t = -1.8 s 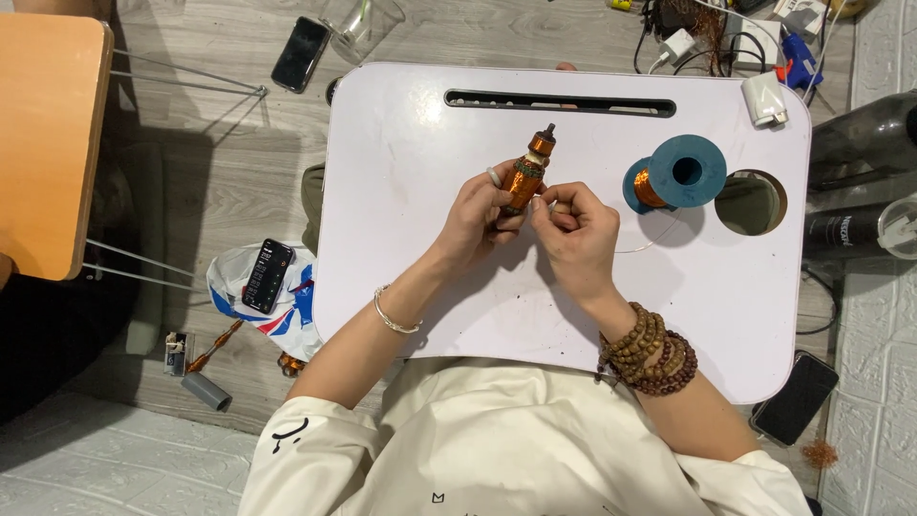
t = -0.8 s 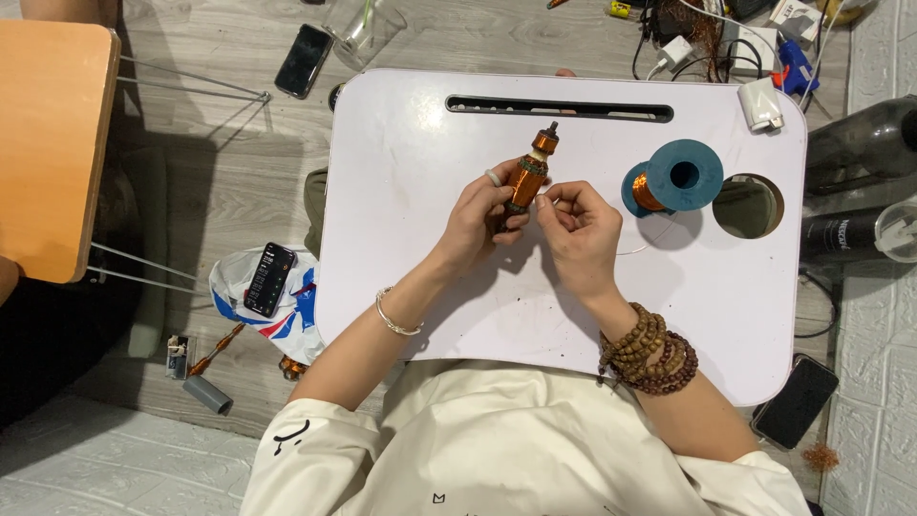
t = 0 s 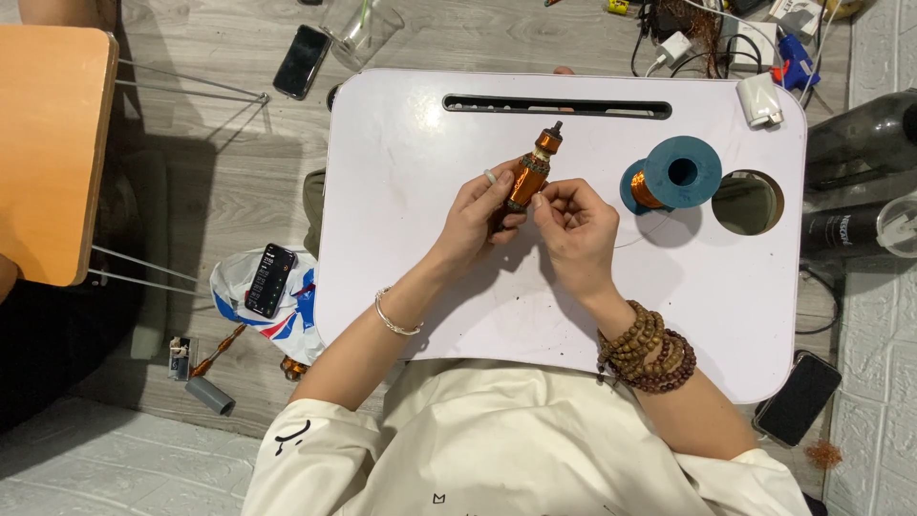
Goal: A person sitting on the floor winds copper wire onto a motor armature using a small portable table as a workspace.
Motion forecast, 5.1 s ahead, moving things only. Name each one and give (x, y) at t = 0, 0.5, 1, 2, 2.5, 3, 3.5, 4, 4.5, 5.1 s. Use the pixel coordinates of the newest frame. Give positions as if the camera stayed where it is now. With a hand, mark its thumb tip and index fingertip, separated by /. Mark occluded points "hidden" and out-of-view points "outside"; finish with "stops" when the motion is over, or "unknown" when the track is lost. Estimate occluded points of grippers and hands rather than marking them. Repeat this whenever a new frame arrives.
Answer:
left hand: (508, 170)/(534, 157) (525, 186)/(535, 167) (510, 177)/(530, 162) (517, 190)/(538, 164) (509, 172)/(528, 151) (510, 188)/(533, 146) (514, 185)/(536, 150) (516, 169)/(535, 150) (510, 158)/(535, 157) (508, 155)/(534, 146)
right hand: (535, 196)/(536, 200) (533, 199)/(535, 201) (533, 198)/(535, 200) (527, 187)/(530, 191) (532, 186)/(533, 190) (530, 190)/(534, 193) (531, 190)/(534, 193) (532, 187)/(535, 190) (528, 184)/(529, 187) (524, 184)/(522, 187)

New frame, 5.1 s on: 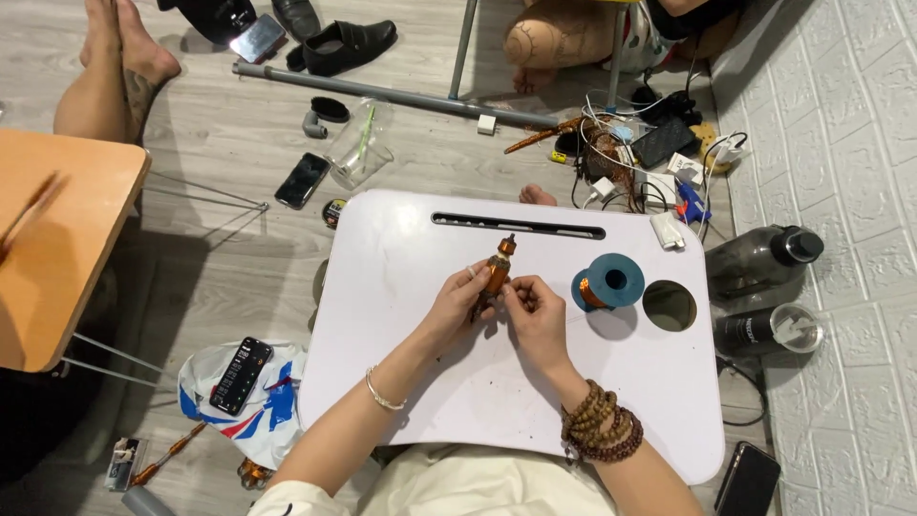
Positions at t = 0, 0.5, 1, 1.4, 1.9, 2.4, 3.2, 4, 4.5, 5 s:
copper-wound motor armature: (496, 272) (495, 270) (493, 272) (490, 269) (490, 272) (491, 275) (490, 274) (491, 283) (493, 293) (496, 286)
left hand: (488, 267)/(506, 262) (489, 268)/(505, 271) (490, 268)/(507, 266) (486, 264)/(499, 262) (485, 265)/(501, 263) (486, 274)/(498, 267) (497, 285)/(494, 263) (493, 289)/(496, 273) (492, 299)/(500, 285) (488, 293)/(500, 282)
right hand: (501, 290)/(498, 293) (500, 288)/(498, 291) (498, 288)/(495, 291) (498, 284)/(496, 287) (496, 286)/(496, 288) (495, 288)/(495, 291) (503, 300)/(506, 281) (601, 316)/(632, 302) (601, 334)/(631, 311) (512, 308)/(519, 294)

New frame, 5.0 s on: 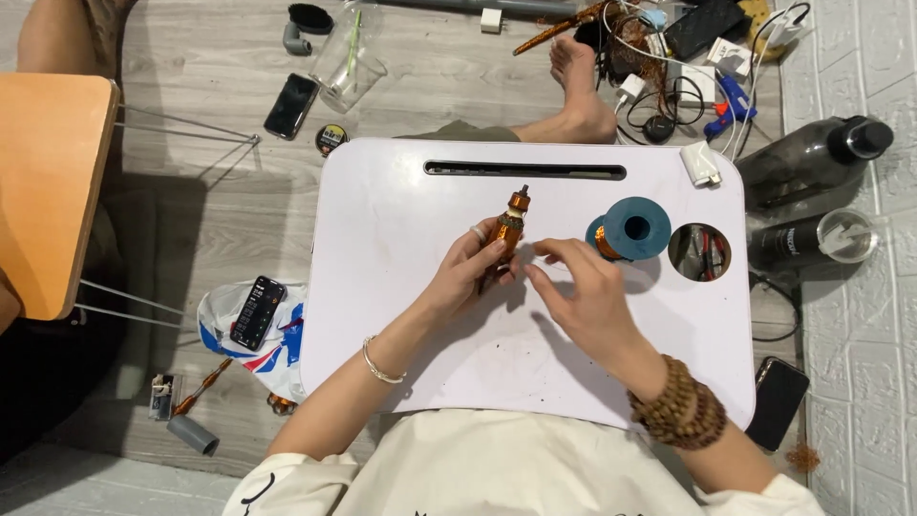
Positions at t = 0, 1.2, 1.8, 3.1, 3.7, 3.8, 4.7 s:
left hand: (498, 243)/(513, 224) (501, 254)/(521, 227) (497, 255)/(525, 233) (493, 243)/(521, 234) (499, 266)/(524, 238) (500, 266)/(523, 239) (496, 238)/(519, 229)
right hand: (524, 265)/(533, 248) (525, 259)/(527, 259) (523, 259)/(524, 262) stops

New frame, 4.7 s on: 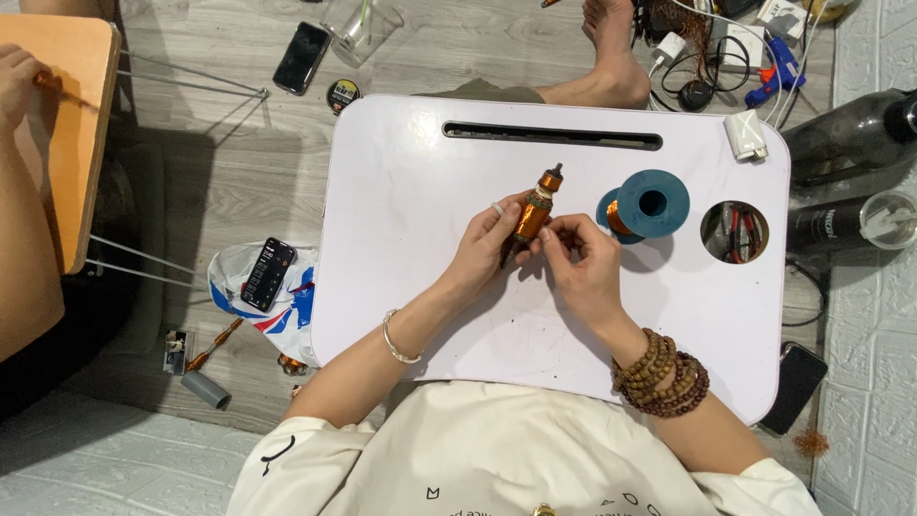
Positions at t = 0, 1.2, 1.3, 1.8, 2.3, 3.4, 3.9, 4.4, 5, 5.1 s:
copper-wound motor armature: (534, 212) (540, 204) (540, 203) (535, 208) (536, 210) (535, 211) (532, 213) (538, 191) (530, 188) (527, 187)
left hand: (514, 205)/(539, 195) (528, 207)/(539, 177) (525, 206)/(542, 180) (520, 229)/(542, 193) (522, 231)/(543, 193) (517, 230)/(540, 188) (521, 238)/(539, 196) (530, 205)/(540, 172) stops
right hand: (543, 231)/(540, 237) (544, 223)/(547, 228) (549, 222)/(549, 226) (543, 226)/(544, 231) (541, 230)/(543, 232) (543, 227)/(542, 233) (541, 232)/(543, 234) (542, 215)/(541, 218) (556, 245)/(557, 223) (590, 225)/(592, 214)

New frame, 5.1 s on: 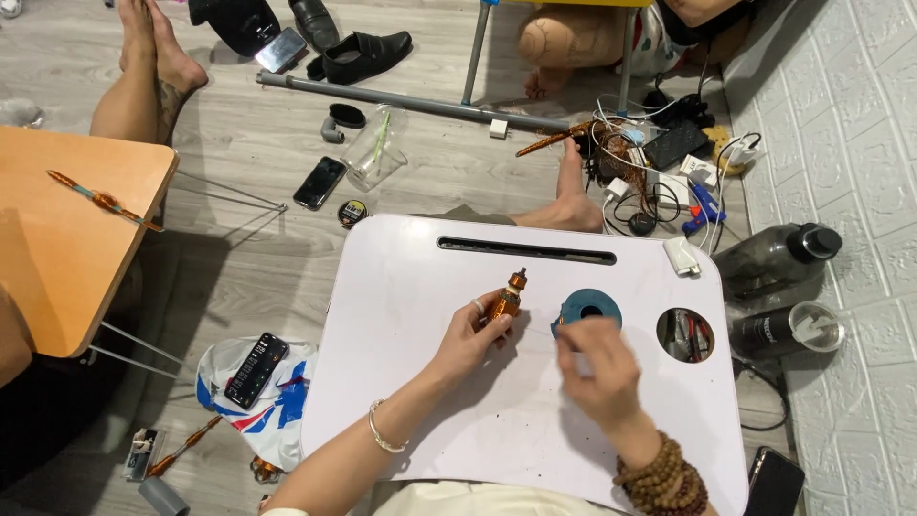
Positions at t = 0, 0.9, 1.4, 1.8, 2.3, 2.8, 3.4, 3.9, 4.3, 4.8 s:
teal spool of copper wire: (586, 320) (606, 316) (595, 284) stops
right hand: (558, 338)/(558, 328) (625, 300)/(627, 317) (576, 324)/(579, 304) (520, 339)/(519, 339) (517, 328)/(512, 333) (522, 325)/(518, 332) stops

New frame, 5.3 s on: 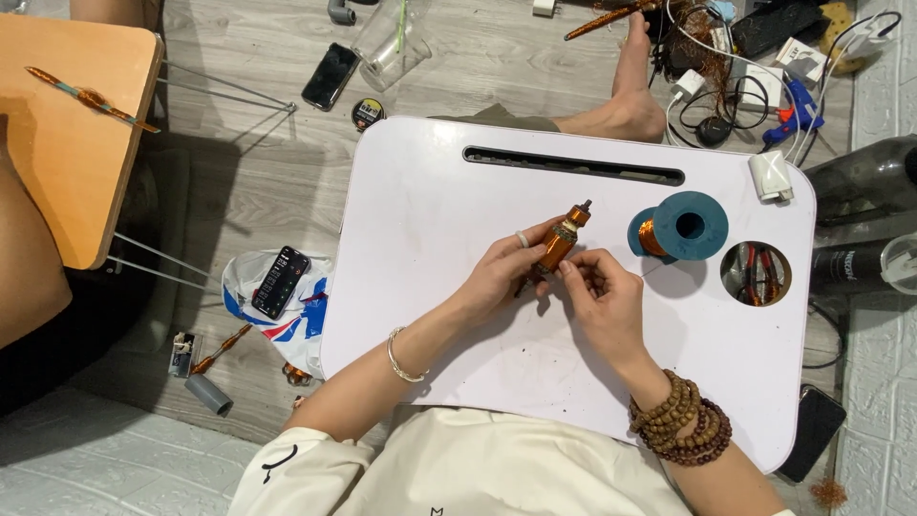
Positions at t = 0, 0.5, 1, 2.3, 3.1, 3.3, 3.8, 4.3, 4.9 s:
left hand: (540, 252)/(562, 222) (534, 273)/(559, 223) (532, 271)/(558, 226) (539, 239)/(555, 232) (547, 251)/(555, 234) (542, 249)/(556, 235) (533, 252)/(552, 238) stops
right hand: (565, 263)/(563, 270) (563, 264)/(562, 272) (560, 264)/(558, 272) (558, 264)/(557, 275) (558, 265)/(556, 273) (554, 267)/(550, 274) stops

